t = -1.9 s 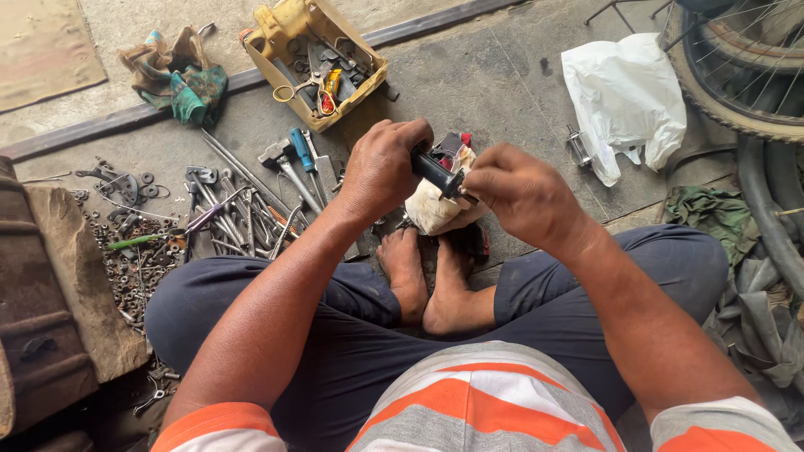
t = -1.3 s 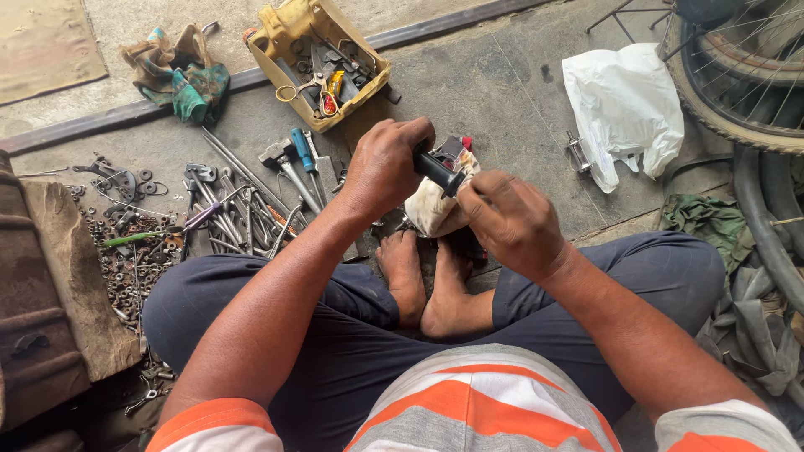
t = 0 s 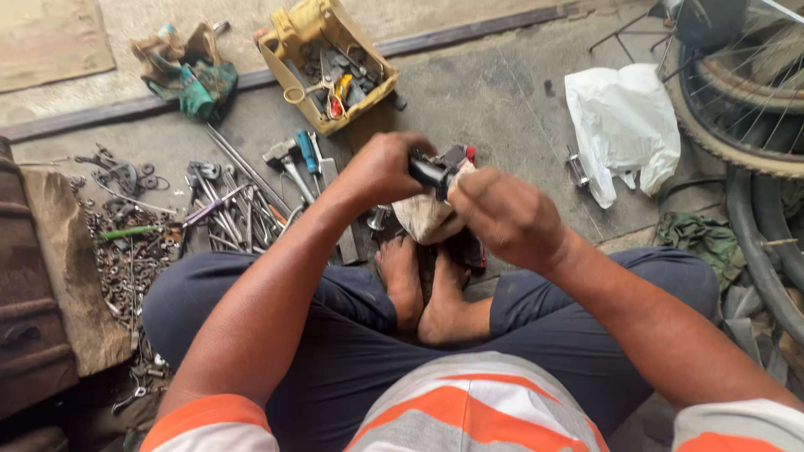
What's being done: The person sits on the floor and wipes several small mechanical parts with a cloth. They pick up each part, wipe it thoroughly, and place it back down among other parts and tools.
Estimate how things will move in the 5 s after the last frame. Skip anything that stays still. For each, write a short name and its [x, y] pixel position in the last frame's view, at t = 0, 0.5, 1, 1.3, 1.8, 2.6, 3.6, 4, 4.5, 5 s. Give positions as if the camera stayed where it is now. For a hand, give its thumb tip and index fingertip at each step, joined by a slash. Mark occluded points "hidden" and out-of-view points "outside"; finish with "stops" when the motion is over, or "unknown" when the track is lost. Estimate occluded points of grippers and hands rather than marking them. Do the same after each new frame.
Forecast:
black bicycle hub: [427, 172] [441, 167] [439, 170] [440, 165] [444, 171] [446, 153] [612, 155] [591, 157] [583, 154] [583, 154]
off-white wiping cloth: [427, 216] [436, 214] [436, 218] [426, 221] [427, 222] [444, 240] [444, 240] [444, 240] [440, 224] [452, 211]
left hand: [430, 184]/[427, 153] [439, 142]/[424, 140] [437, 143]/[423, 140] [429, 166]/[429, 138] [443, 146]/[427, 140] [459, 188]/[450, 183] [463, 239]/[448, 225] [441, 245]/[434, 227] [401, 243]/[405, 227] [443, 227]/[451, 191]
right hand: [465, 203]/[458, 186] [477, 180]/[477, 173] [474, 182]/[471, 175] [468, 193]/[466, 177] [472, 191]/[472, 180] [464, 180]/[466, 149] [600, 173]/[612, 167] [596, 160]/[599, 158] [479, 227]/[481, 213] [480, 202]/[484, 199]

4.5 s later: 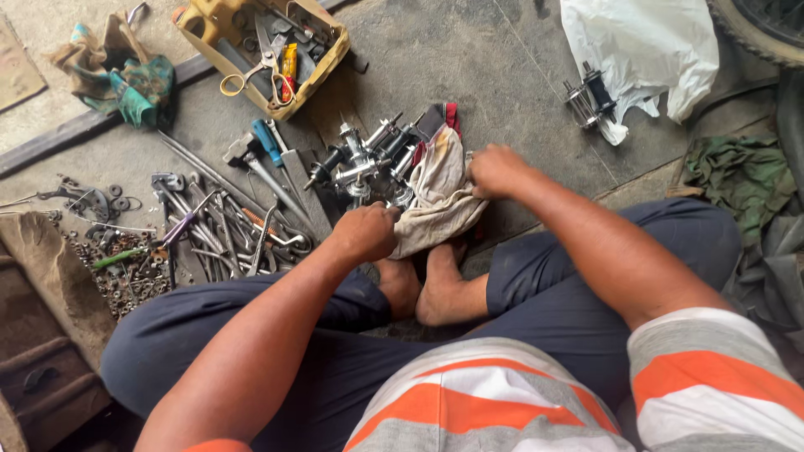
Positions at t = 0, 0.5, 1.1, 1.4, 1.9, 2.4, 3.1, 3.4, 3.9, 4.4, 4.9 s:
off-white wiping cloth: [440, 195] [445, 186] [470, 162] [554, 80] [523, 114] [524, 105] [636, 68] [561, 172] [517, 177] [531, 180] [497, 155]
silver bicycle hub: [356, 172] [356, 172] [356, 172] [356, 172] [356, 172] [356, 172] [356, 172] [356, 172] [356, 172] [388, 152] [457, 198]
left hand: [392, 233]/[395, 214] [428, 218]/[432, 175] [382, 287]/[371, 251] outside outside outside [331, 240]/[327, 224] [338, 181]/[337, 177] [337, 181]/[334, 182] [392, 165]/[382, 147] [479, 229]/[470, 181]
right hand: [477, 198]/[478, 182] [460, 190]/[466, 183] [510, 181]/[516, 170] [655, 81]/[668, 86] [608, 80]/[626, 80] [615, 44]/[634, 48] [771, 54]/[715, 50] [628, 125]/[613, 120] [536, 150]/[536, 150] [572, 135]/[556, 137] [469, 205]/[485, 176]

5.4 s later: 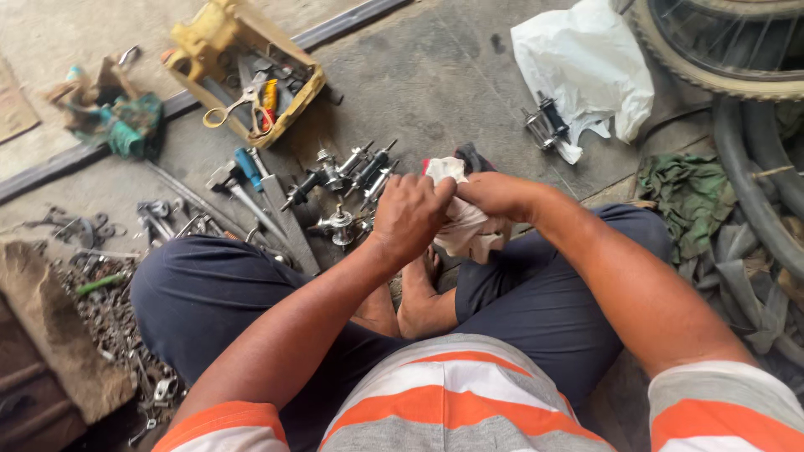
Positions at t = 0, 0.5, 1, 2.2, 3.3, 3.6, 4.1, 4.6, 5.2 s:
off-white wiping cloth: [465, 220] [463, 209] [494, 170] [423, 213] [463, 166] [460, 149] [442, 161] [458, 154] [437, 186]
silver bicycle hub: [412, 186] [406, 178] [401, 170] hidden [417, 137] [422, 128] [420, 140] [425, 155] [426, 162]
left hand: [433, 203]/[434, 190] [439, 202]/[446, 185] [389, 186]/[389, 163] [417, 206]/[423, 173] [402, 137]/[401, 110] [424, 162]/[423, 126] [431, 170]/[428, 157] [415, 171]/[406, 159] [438, 174]/[421, 157]
right hand: [444, 185]/[447, 205] [456, 188]/[463, 209] [515, 169]/[504, 154] [445, 222]/[440, 215] [520, 112]/[490, 114] [474, 146]/[467, 130] [436, 154]/[444, 137] [469, 127]/[478, 127] [441, 185]/[441, 173]

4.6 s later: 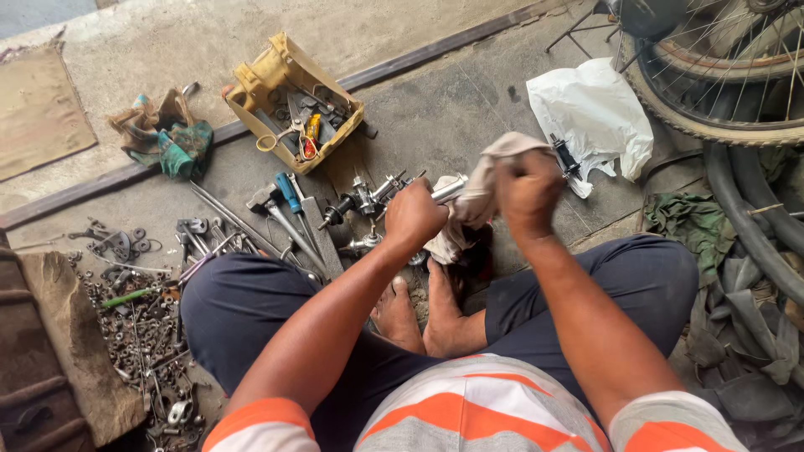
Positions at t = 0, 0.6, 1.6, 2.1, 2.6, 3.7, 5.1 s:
off-white wiping cloth: [480, 191] [455, 220] [477, 203] [452, 231] [450, 218] [469, 240] [467, 222]
silver bicycle hub: [446, 192] [448, 198] [434, 192] [438, 209] [442, 224] [475, 219] hidden
left hand: [437, 206]/[428, 195] [459, 209]/[443, 193] [419, 198]/[418, 188] [442, 215]/[436, 205] [442, 232]/[435, 229] [456, 221]/[465, 181] [454, 270]/[444, 256]
right hand: [491, 167]/[499, 168] [460, 219]/[459, 209] [520, 174]/[514, 163] [449, 224]/[453, 214] [455, 208]/[456, 208] [478, 201]/[467, 210] [460, 242]/[464, 233]

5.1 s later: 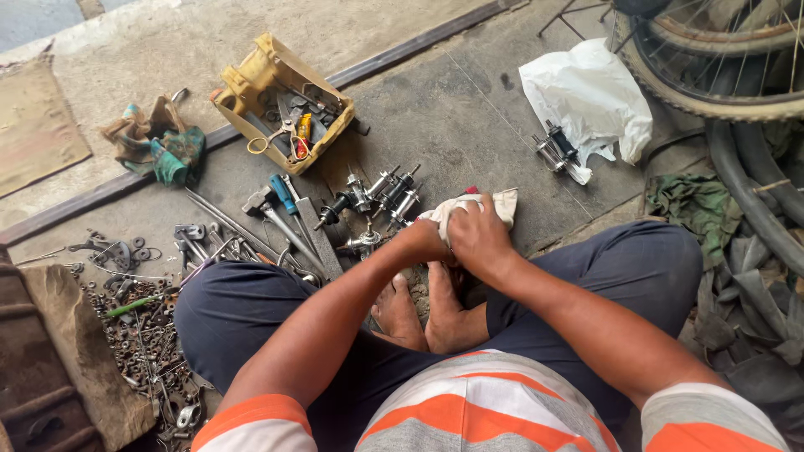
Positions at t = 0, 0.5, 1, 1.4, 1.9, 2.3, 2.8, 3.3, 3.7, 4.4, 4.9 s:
off-white wiping cloth: [462, 213] [474, 225] [476, 229] [489, 231] [481, 178] [451, 202] [461, 224] [448, 215] [472, 225] [474, 226] [468, 199]
silver bicycle hub: hidden hidden hidden hidden [415, 169] [426, 190] [440, 190] [454, 191] [466, 191] [462, 211] [446, 224]
left hand: [451, 262]/[441, 248] [447, 248]/[443, 237] [449, 244]/[446, 237] [435, 247]/[438, 234] [401, 186]/[394, 166] [435, 204]/[434, 175] [438, 196]/[440, 193] [445, 225]/[439, 215] [446, 201]/[450, 193] [454, 203]/[454, 198] [458, 233]/[457, 205]
right hand: [456, 234]/[459, 224] [456, 262]/[458, 255] [454, 251]/[461, 252] [452, 240]/[456, 231] [514, 145]/[510, 135] [454, 200]/[455, 170] [460, 200]/[456, 198] [460, 212]/[456, 194] [475, 182]/[464, 193] [499, 185]/[489, 213] [465, 228]/[479, 231]

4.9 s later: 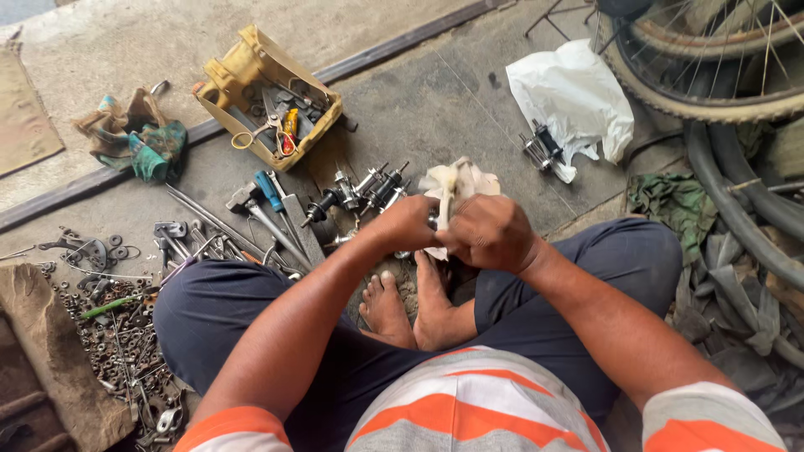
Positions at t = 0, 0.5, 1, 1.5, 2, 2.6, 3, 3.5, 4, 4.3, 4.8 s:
off-white wiping cloth: [455, 195] [449, 212] [471, 203] [443, 222] [455, 215] [465, 245] [442, 237] [459, 241] [459, 261] [444, 240] [460, 255]
silver bicycle hub: [433, 221] [432, 216] [436, 192] [429, 201] [431, 200] [444, 212] [428, 229] [448, 209] [444, 224] [431, 223] [448, 212]
left hand: [446, 230]/[444, 202] [442, 227]/[443, 202] [422, 193]/[422, 186] [426, 213]/[431, 193] [420, 207]/[423, 192] [437, 209]/[440, 200] [436, 244]/[438, 221] [440, 201]/[441, 189] [435, 214]/[441, 203] [441, 241]/[442, 214] [447, 217]/[449, 196]
right hand: [452, 224]/[466, 227] [444, 232]/[460, 228] [535, 145]/[518, 154] [453, 241]/[444, 224] [486, 212]/[472, 203] [476, 224]/[458, 223] [465, 258]/[454, 247] [479, 219]/[462, 214] [478, 237]/[469, 235] [461, 262]/[455, 253] [482, 235]/[473, 234]

